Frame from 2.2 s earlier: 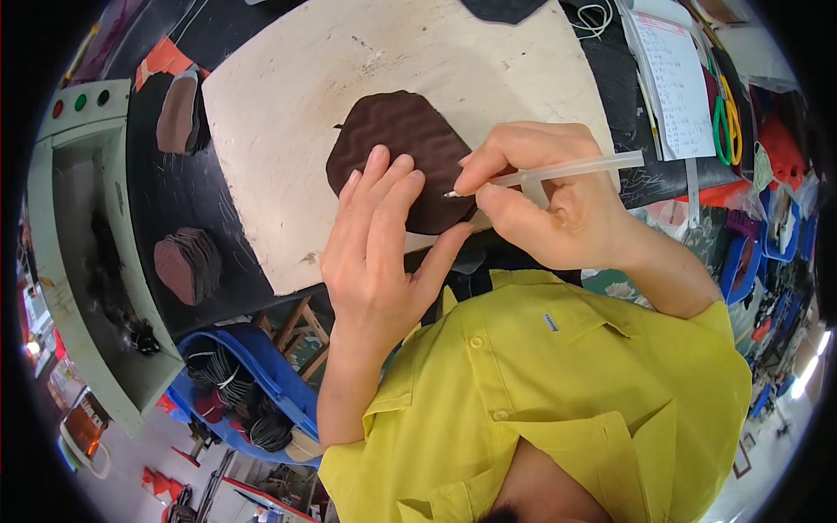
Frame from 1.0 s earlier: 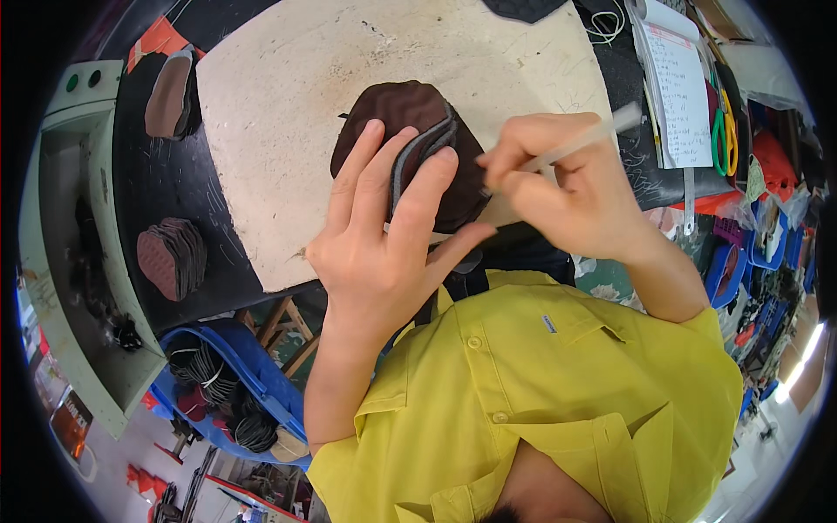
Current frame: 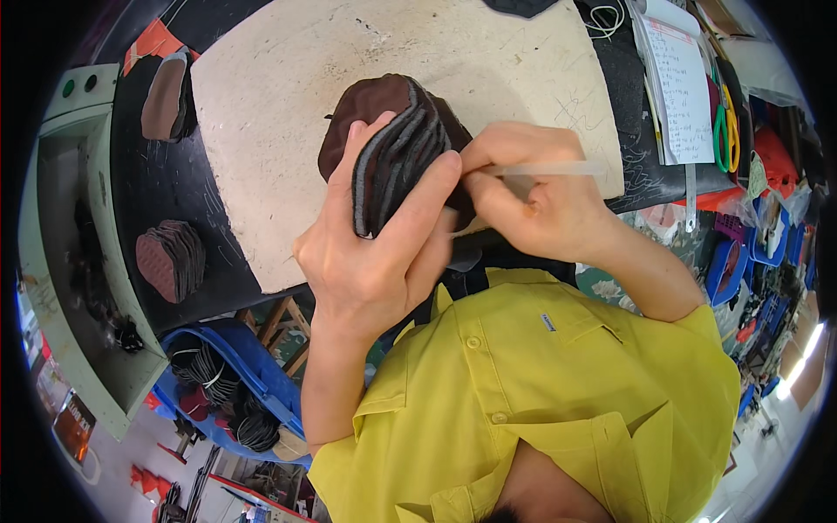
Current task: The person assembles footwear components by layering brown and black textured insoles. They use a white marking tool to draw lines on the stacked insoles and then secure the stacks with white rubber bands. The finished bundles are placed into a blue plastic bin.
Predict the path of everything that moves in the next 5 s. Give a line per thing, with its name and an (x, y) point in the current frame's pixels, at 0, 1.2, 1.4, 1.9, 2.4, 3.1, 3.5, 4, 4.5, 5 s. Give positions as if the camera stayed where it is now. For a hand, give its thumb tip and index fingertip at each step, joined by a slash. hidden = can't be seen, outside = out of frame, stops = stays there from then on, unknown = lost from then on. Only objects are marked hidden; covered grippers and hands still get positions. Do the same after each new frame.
brown zigzag-textured insole stack: (392, 150) (410, 150) (411, 151) (408, 153) (410, 152) (411, 155) (387, 156) (374, 161) (377, 161) (397, 158)
white marking pen: (536, 170) (631, 117) (572, 120) (496, 127) (499, 112) (570, 73) (523, 107) (497, 120) (499, 105) (517, 105)
left hand: (429, 216)/(448, 162) (459, 218)/(424, 150) (443, 202)/(388, 148) (450, 202)/(323, 134) (455, 203)/(331, 135) (455, 205)/(393, 133) (389, 191)/(389, 136) (442, 190)/(349, 145) (441, 190)/(354, 146) (465, 212)/(382, 147)
right hand: (479, 179)/(471, 180) (568, 151)/(551, 153) (509, 145)/(492, 140) (447, 155)/(435, 152) (451, 142)/(438, 140) (522, 94)/(502, 97) (465, 139)/(457, 143) (448, 145)/(441, 142) (453, 128)/(442, 126) (469, 119)/(460, 124)

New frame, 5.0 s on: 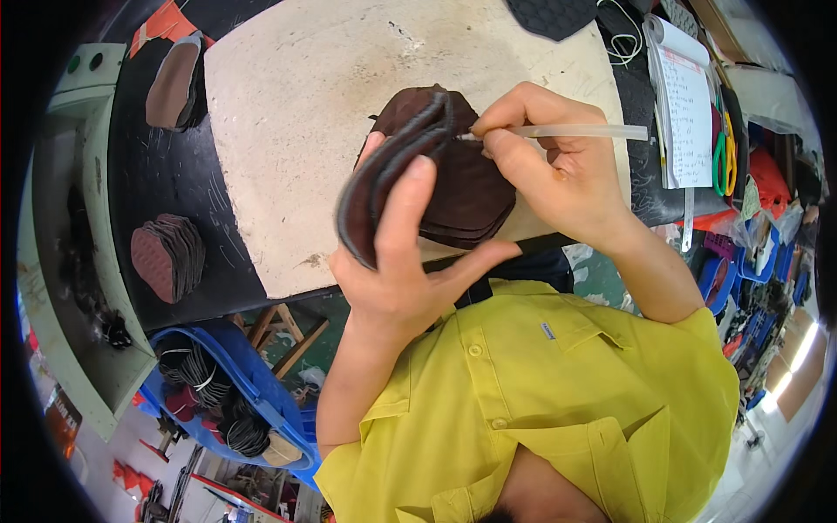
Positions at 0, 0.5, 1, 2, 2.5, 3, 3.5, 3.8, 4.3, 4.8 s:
brown zigzag-textured insole stack: (429, 170) (418, 169) (417, 171) (431, 169) (383, 165) (390, 111) (359, 107) (514, 14) (499, 61) (446, 107)
white marking pen: (555, 131) (542, 138) (534, 131) (566, 106) (575, 76) (472, 21) stops
white rubber band: hidden hidden hidden hidden hidden hidden (637, 33) (655, 28) (724, 16) (464, 216)
left hand: (487, 227)/(421, 159) (391, 210)/(428, 156) (399, 216)/(435, 153) (444, 223)/(440, 169) (402, 203)/(307, 165) (413, 178)/(248, 97) (388, 151)/(309, 94) (459, 164)/(422, 31) (455, 144)/(388, 31) (414, 213)/(373, 72)
right hand: (504, 138)/(493, 141) (485, 157)/(476, 155) (478, 149)/(464, 142) (520, 132)/(509, 137) (522, 93)/(499, 92) (450, 211)/(426, 36) (638, 29)/(640, 26) outside (633, 118)/outside (525, 65)/(528, 56)

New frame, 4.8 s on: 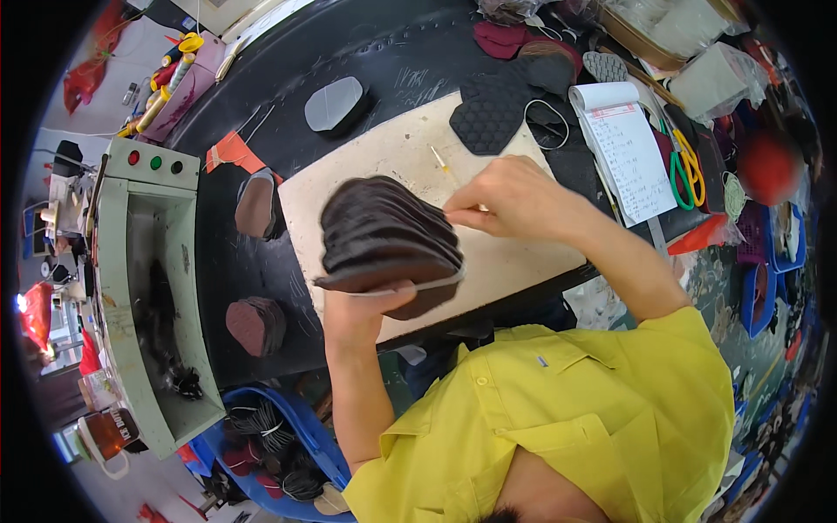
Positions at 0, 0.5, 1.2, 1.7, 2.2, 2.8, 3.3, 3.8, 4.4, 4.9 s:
brown zigzag-textured insole stack: (390, 246) (359, 256) (453, 229) (350, 259) (350, 259) (350, 259) (350, 259) (350, 259) (411, 235) (442, 223)
brown zigzag-textured insole stack: (255, 326) (255, 326) (255, 326) (255, 326) (275, 305) (383, 352) (364, 310) (414, 326) (394, 240) (400, 178)
white rubber band: (425, 284) (407, 272) (401, 287) (330, 281) stops
white rubber band: (545, 124) (545, 124) (545, 124) (556, 130) (419, 164) (378, 300) (352, 408) (412, 411) (365, 270) (392, 204)
left hand: (406, 286)/(379, 221) (381, 301)/(366, 244) (441, 278)/(408, 216) (244, 323)/(221, 340) (267, 314)/(258, 317) (329, 399)/(327, 328) (350, 345)/(319, 297) (363, 356)/(400, 292) (370, 267)/(345, 246) (381, 231)/(359, 201)
right hand: (459, 193)/(463, 184) (478, 229)/(491, 220) (432, 303)/(415, 286) (567, 94)/(564, 98) (456, 146)/(453, 149) (361, 323)/(366, 317) (452, 421)/(429, 392) (507, 288)/(374, 263) (403, 272)/(389, 265) (437, 208)/(435, 178)

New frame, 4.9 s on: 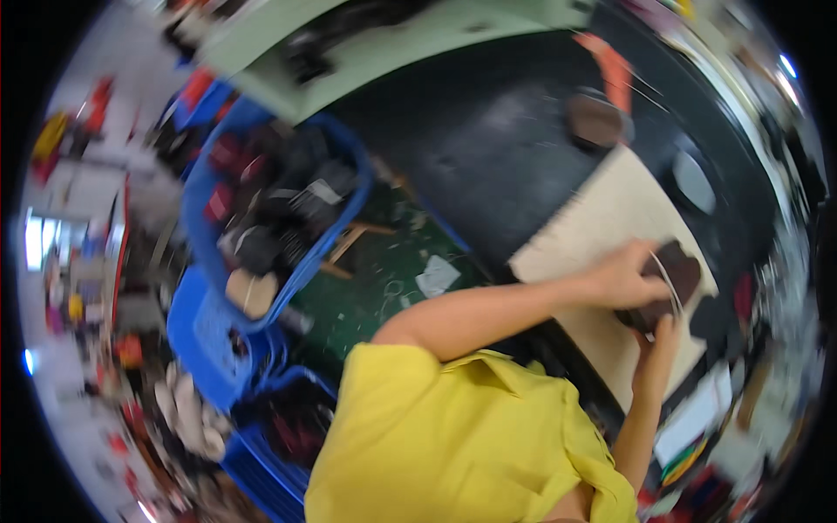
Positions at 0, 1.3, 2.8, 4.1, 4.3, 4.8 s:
brown zigzag-textured insole stack: (643, 314) (492, 100) stops
brown zigzag-textured insole stack: (672, 272) (416, 110) stops
white rubber band: (667, 281) (413, 104) stops
black banded insole bundle: hidden (302, 191) (457, 152) (437, 164) stops
black banded insole bundle: hidden hidden (251, 226) (448, 148) stops
black quilted double-banded insole bundle: hidden (300, 157) (300, 157) (300, 157) (299, 158) (339, 194)
left hand: (660, 288)/(659, 249) (336, 223)/(330, 223) (246, 259)/(248, 240) (358, 159)/(297, 151) (313, 164)/(268, 163) (343, 232)/(339, 236)
right hand: (667, 315)/(673, 296) (343, 195)/(351, 148) (554, 156)/(549, 149) (592, 153)/(589, 127) (525, 128)/(516, 105) (349, 162)/(363, 159)

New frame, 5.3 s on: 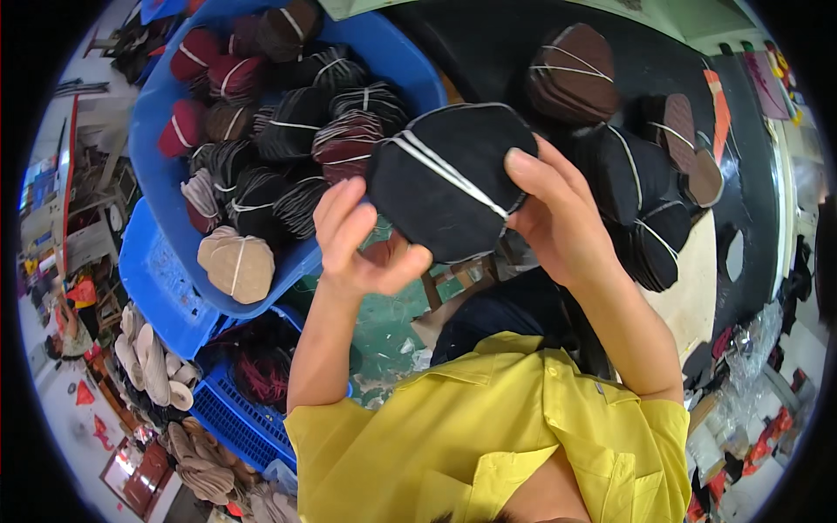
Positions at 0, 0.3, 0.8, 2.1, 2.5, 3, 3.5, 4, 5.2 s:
black quilted double-banded insole bundle: (451, 182) (492, 180) (508, 187) (557, 208) (564, 231) (517, 232) (521, 240) (545, 233) (529, 218)
black grey-edged insole bundle: (290, 126) (297, 120) (281, 128) (232, 151) (266, 139) (282, 128) stops
black banded insole bundle: (370, 105) (370, 105) (370, 105) (370, 105) (370, 105) (386, 109) (383, 112) (303, 67) (343, 109)
left hand: (399, 204)/(419, 226) (309, 139)/(258, 108) (305, 169)/(225, 129) (249, 185)/(213, 180) (357, 101)/(339, 82) (371, 129)/(360, 80) (373, 133)/(354, 86) (252, 70)/(285, 56) (315, 111)/(306, 110)
right hand: (518, 151)/(494, 131) (546, 166)/(530, 147) (568, 177)/(546, 161) (576, 257)/(615, 180) (605, 273)/(617, 196) (549, 273)/(580, 202) (527, 317)/(520, 317) (562, 282)/(608, 209) (569, 247)/(569, 185)

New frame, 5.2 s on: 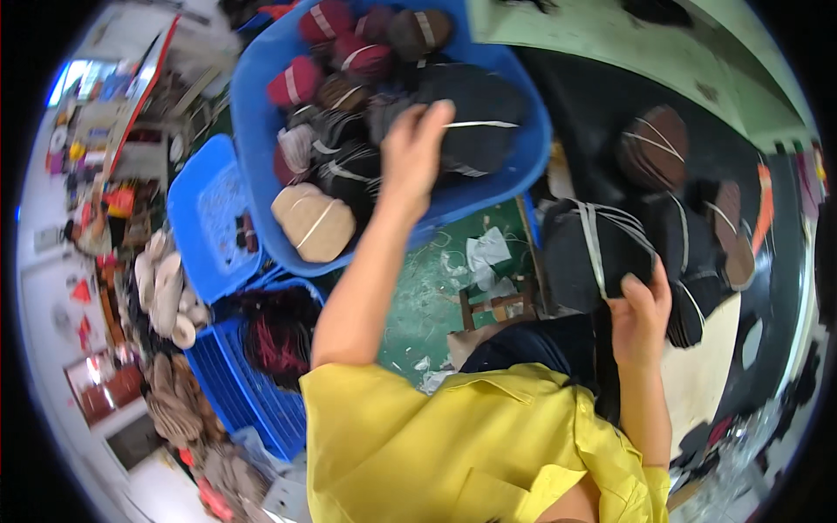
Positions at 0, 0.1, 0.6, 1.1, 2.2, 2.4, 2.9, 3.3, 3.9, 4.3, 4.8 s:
black quilted double-banded insole bundle: (596, 255) (598, 249) (590, 255) (574, 256) (592, 250) (602, 255) (606, 252) (592, 254) (598, 249) stops
black banded insole bundle: (471, 120) (497, 133) (478, 135) (478, 135) (478, 135) (478, 135) (478, 135) (478, 135) (478, 135) hidden hidden
black banded insole bundle: (448, 82) (448, 82) (448, 82) (431, 75) (467, 68) (449, 82) stops
black zigzag-textured insole bundle: (339, 132) (339, 132) (339, 132) (339, 132) (339, 132) (332, 127) (311, 110) (344, 115) (487, 192) (479, 183) (479, 172)
left hand: (446, 113)/(431, 110) (469, 131)/(449, 117) (354, 119)/(333, 101) (489, 92)/(451, 68) (442, 111)/(444, 69) (381, 110)/(350, 79) (290, 106)/(291, 96) (306, 115)/(309, 91) (488, 252)/(504, 277) (484, 246)/(502, 272) (474, 241)/(487, 259)
right hand: (624, 285)/(632, 237) (622, 280)/(631, 233) (614, 283)/(625, 237) (596, 283)/(610, 236) (616, 281)/(629, 234) (626, 284)/(640, 239) (635, 279)/(638, 249) (625, 277)/(625, 244) (625, 270)/(626, 233) (632, 275)/(630, 237) (639, 270)/(634, 235)

